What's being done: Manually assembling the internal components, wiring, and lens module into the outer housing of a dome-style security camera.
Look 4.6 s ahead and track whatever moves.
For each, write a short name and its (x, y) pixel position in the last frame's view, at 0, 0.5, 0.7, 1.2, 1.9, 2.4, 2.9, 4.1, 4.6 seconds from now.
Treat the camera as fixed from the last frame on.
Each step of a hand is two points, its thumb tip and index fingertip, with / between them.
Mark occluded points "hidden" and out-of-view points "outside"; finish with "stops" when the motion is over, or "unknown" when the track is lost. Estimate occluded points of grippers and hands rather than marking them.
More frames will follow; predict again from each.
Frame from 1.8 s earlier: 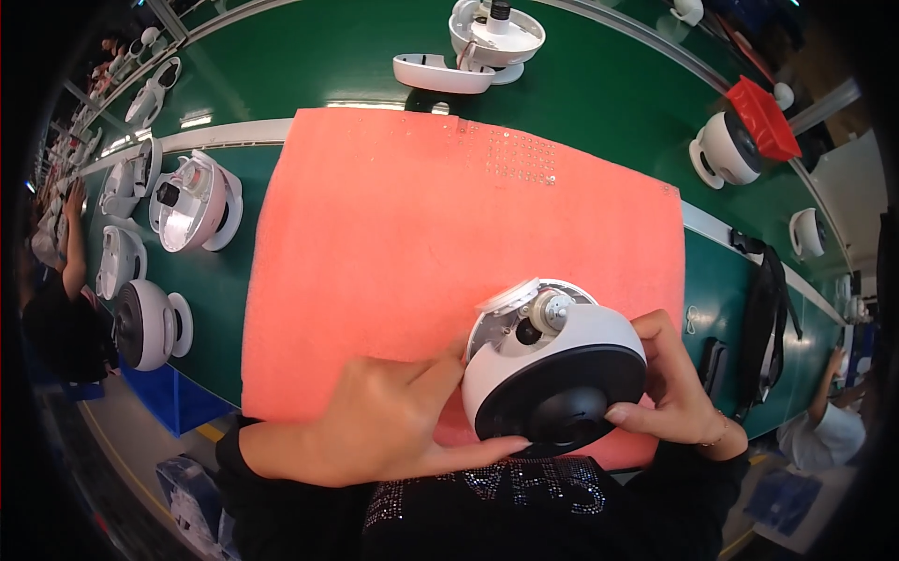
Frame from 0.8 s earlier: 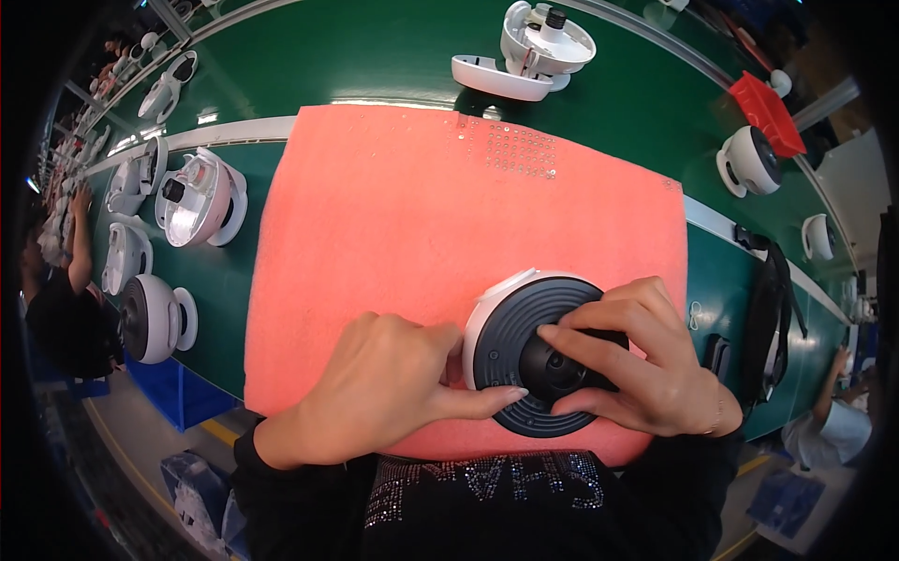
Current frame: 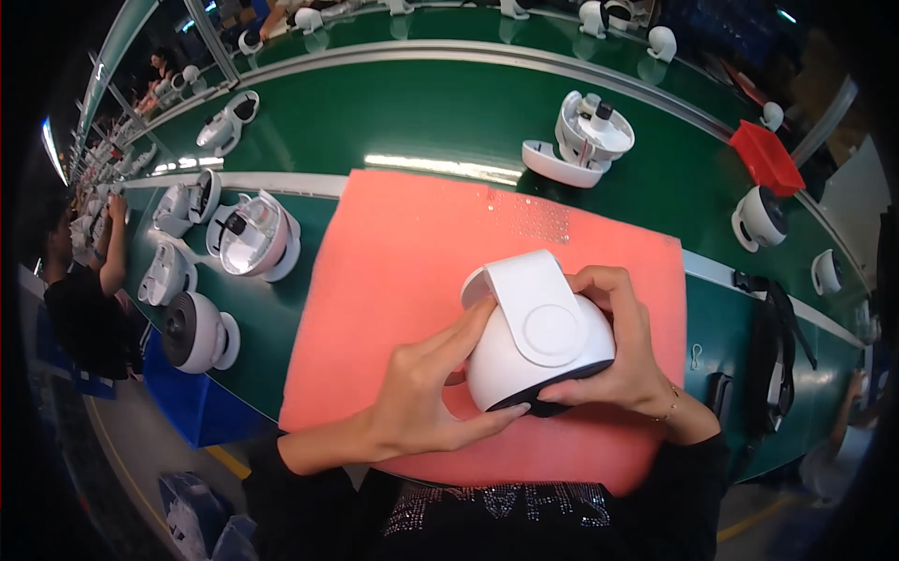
white dome camera with black face: (539, 337) (518, 87) (512, 109) (568, 119) (585, 153) stops
white dome camera with black face: (590, 136) (590, 136) (590, 136) (590, 136) (664, 141) (651, 208) (527, 400) (533, 371) (541, 365)
left hand: (517, 406)/(496, 287) (347, 175)/(382, 128) (349, 178)/(387, 128) (499, 110)/(486, 115) (533, 156)/(487, 139) (599, 318)/(561, 209) (488, 426)/(492, 341) (476, 400)/(441, 373) (477, 389)/(437, 370)
right hand: (536, 390)/(572, 283) (443, 231)/(536, 78) (445, 224)/(514, 86) (536, 147)/(571, 119) (703, 129)/(714, 113) (741, 219)/(743, 159) (619, 448)/(626, 445) (565, 381)/(566, 339) (568, 378)/(580, 343)

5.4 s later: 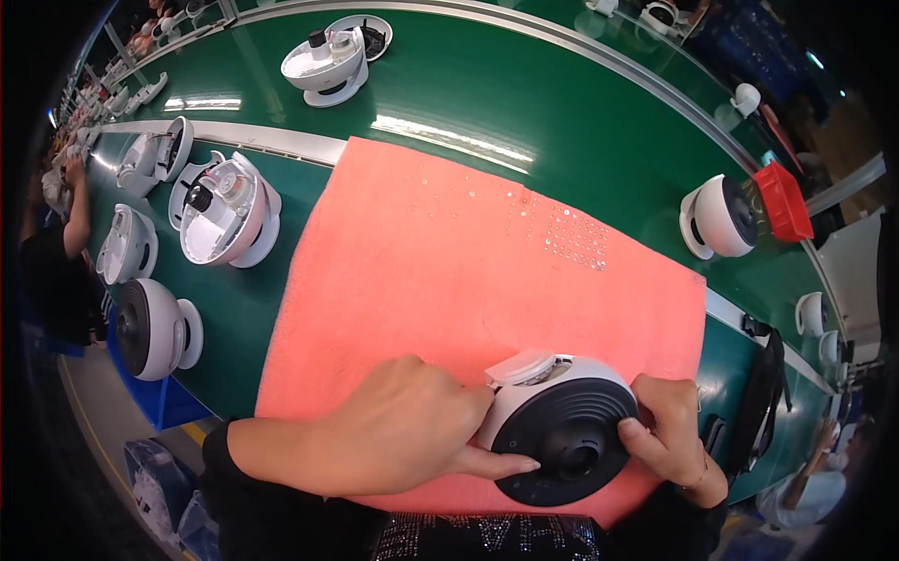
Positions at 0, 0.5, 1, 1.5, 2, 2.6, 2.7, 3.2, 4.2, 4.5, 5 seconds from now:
white dome camera with black face: (559, 428) (559, 428) (560, 428) (553, 432) (559, 437) (696, 546) hidden (860, 246) (754, 209) (745, 233) (745, 233)
white dome camera with black face: (329, 65) (329, 65) (329, 65) (329, 65) (329, 65) (329, 65) (329, 65) (419, 72) (502, 90) (502, 90) (569, 142)
left hand: (507, 461)/(445, 423) (509, 476)/(441, 435) (510, 459)/(456, 423) (499, 440)/(446, 405) (516, 436)/(441, 405) (546, 432)/(555, 278) (547, 399)/(546, 229) (429, 134)/(483, 83) (515, 106)/(498, 101) (490, 86)/(485, 91) (479, 46)/(502, 80)
right hand: (605, 430)/(630, 414) (604, 435)/(634, 418) (603, 423)/(632, 408) (578, 488)/(540, 457) (589, 437)/(615, 353) (577, 437)/(648, 282) (575, 383)/(642, 235) (582, 253)/(690, 114) (692, 176)/(658, 176) (675, 176)/(634, 188) (678, 279)/(700, 256)

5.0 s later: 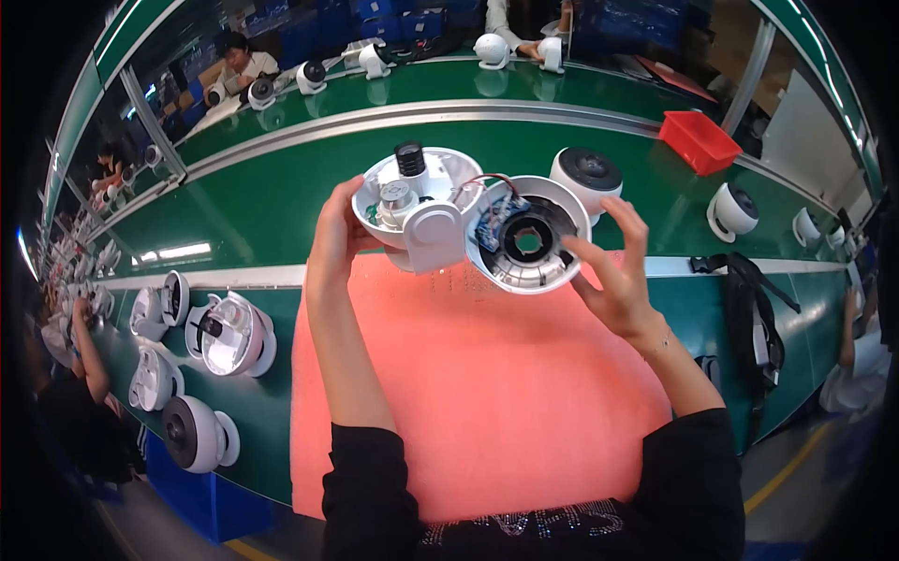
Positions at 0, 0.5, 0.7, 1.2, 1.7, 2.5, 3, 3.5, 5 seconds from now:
white dome camera with black face: (442, 213) (490, 374) (504, 408) (516, 405) (504, 378) (494, 377) (492, 381) (489, 378) (497, 376)
left hand: (353, 180)/(382, 192) (493, 297)/(505, 303) (536, 345)/(536, 345) (485, 461)/(482, 436) (463, 445)/(455, 424) (493, 420)/(441, 436) (503, 422)/(453, 445) (507, 422)/(458, 450) (500, 416)/(464, 392)
right hand: (573, 268)/(567, 242) (599, 423)/(591, 394) (591, 464)/(560, 425) (571, 370)/(535, 345) (548, 337)/(529, 327) (505, 330)/(526, 327) (499, 318)/(517, 321) (486, 324)/(515, 317) (510, 342)/(491, 321)

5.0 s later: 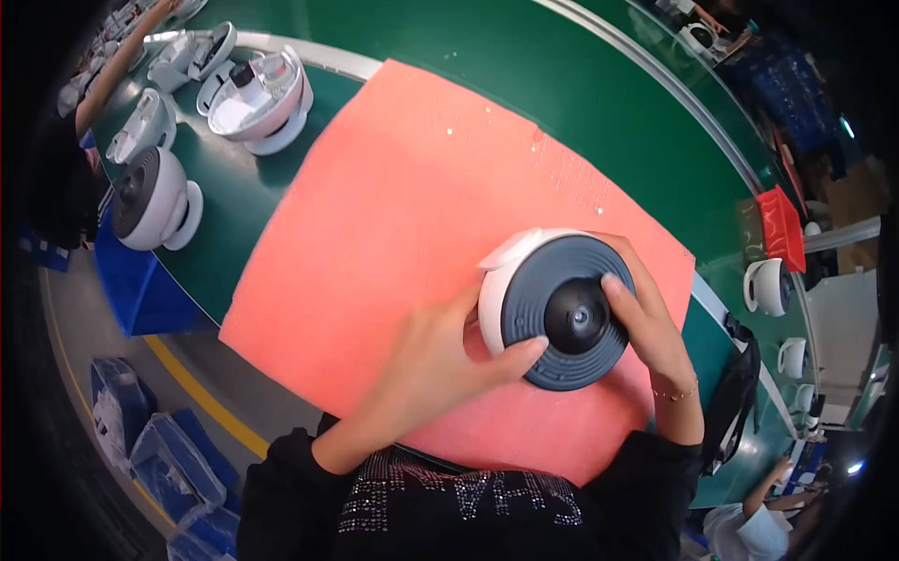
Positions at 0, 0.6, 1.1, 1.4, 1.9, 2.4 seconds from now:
white dome camera with black face: (556, 309) (591, 149) (626, 58) (615, 47) (640, 113) (654, 134)
left hand: (531, 355)/(501, 300) (548, 193)/(523, 61) (530, 11)/(577, 9) (524, 14)/(558, 7) (603, 107)/(588, 102) (584, 204)/(602, 180)
right hand: (600, 282)/(585, 244) (646, 178)/(656, 87) (614, 138)/(730, 91) (601, 121)/(722, 93) (659, 128)/(637, 122) (652, 162)/(642, 176)

